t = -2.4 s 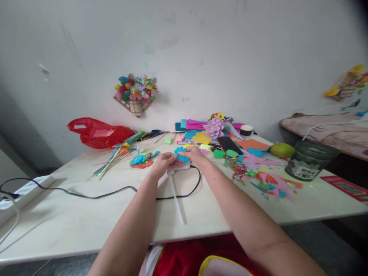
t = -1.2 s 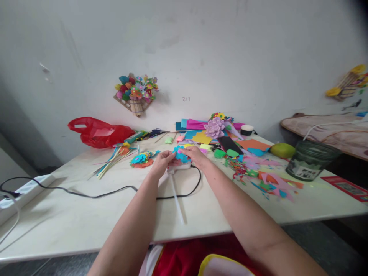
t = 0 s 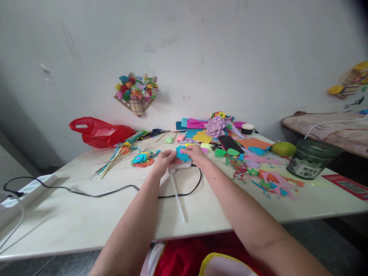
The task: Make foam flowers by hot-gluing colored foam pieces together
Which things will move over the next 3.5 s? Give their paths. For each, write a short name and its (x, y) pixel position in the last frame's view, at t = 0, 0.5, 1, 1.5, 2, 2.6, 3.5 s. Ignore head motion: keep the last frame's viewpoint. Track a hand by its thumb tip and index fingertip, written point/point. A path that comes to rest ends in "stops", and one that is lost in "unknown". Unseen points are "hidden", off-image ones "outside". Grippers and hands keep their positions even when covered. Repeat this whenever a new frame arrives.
blue foam flower with pink center: (182, 154) (183, 154) (183, 154) (183, 154) (182, 154) (182, 154) (169, 145)
left hand: (177, 152)/(177, 156) (178, 152)/(177, 156) (178, 153)/(177, 156) (178, 153)/(177, 156) (178, 152)/(177, 156) (177, 152)/(176, 155) (167, 147)/(166, 149)

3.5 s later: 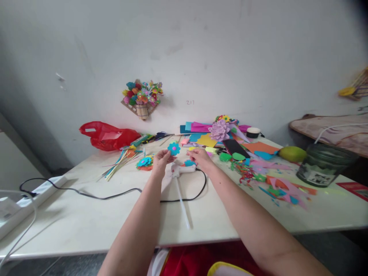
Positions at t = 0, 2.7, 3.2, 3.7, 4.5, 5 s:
blue foam flower with pink center: (174, 149) (148, 159) stops
right hand: (187, 151)/(189, 156) (194, 148)/(195, 153) (195, 148)/(196, 153) (198, 149)/(200, 152) (213, 146)/(211, 144) unknown

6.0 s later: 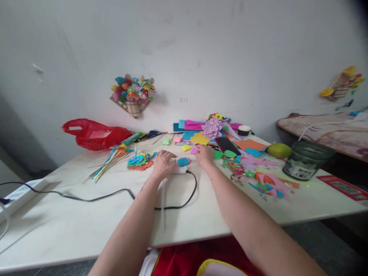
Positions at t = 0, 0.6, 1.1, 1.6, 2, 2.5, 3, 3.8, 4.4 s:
small pale yellow sheet: (202, 147) (202, 147) (202, 147) (202, 147) (203, 143) (178, 152) (176, 154) (176, 157) (178, 157)
left hand: (175, 160)/(177, 158) (167, 157)/(171, 154) (170, 158)/(174, 155) (173, 159)/(178, 157) (174, 160)/(179, 157) (175, 159)/(178, 145) (171, 158)/(176, 148) (180, 159)/(178, 155) (180, 159)/(177, 154)
right hand: (198, 150)/(196, 147) (210, 149)/(208, 146) (207, 151)/(206, 148) (205, 151)/(207, 147) (207, 148)/(208, 142) (181, 156)/(178, 147) (181, 151)/(180, 152) (180, 155)/(179, 154) (180, 151)/(180, 152)

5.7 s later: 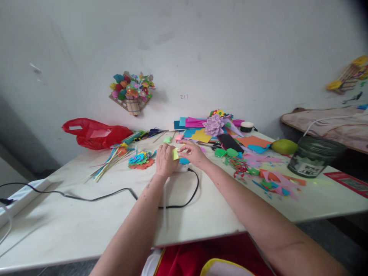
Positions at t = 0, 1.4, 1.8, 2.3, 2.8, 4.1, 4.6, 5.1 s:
right hand: (180, 154)/(178, 153) (182, 155)/(179, 156) (182, 155)/(178, 156) (182, 154)/(179, 155) (185, 152)/(181, 153) (182, 156)/(181, 156) (186, 149)/(185, 149) (185, 146)/(187, 149)

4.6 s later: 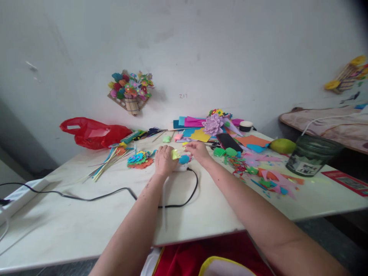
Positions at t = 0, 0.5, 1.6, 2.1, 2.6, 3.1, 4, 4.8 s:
small pale yellow sheet: (175, 154) (174, 154) (178, 154) (185, 148) (195, 155) stops
left hand: (176, 157)/(174, 152) (176, 155)/(172, 152) (177, 156)/(176, 151) (187, 159)/(179, 145) (175, 152)/(168, 144) (171, 152)/(166, 145) stops
right hand: (185, 148)/(184, 148) (184, 146)/(186, 148) (182, 152)/(186, 156) (192, 146)/(193, 149) (204, 142)/(205, 146) (194, 145)/(195, 152) (194, 147)/(192, 151) (192, 150)/(192, 152)

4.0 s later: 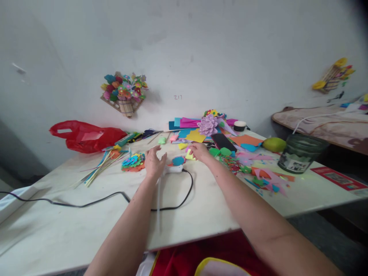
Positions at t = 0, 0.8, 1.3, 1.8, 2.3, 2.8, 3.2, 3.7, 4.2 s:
right hand: (190, 148)/(188, 152) (187, 151)/(187, 154) (187, 152)/(188, 155) (187, 152)/(186, 153) (188, 152)/(187, 152) (186, 153)/(189, 155) (186, 150)/(189, 154) (187, 153)/(189, 157) (189, 159)/(187, 160)

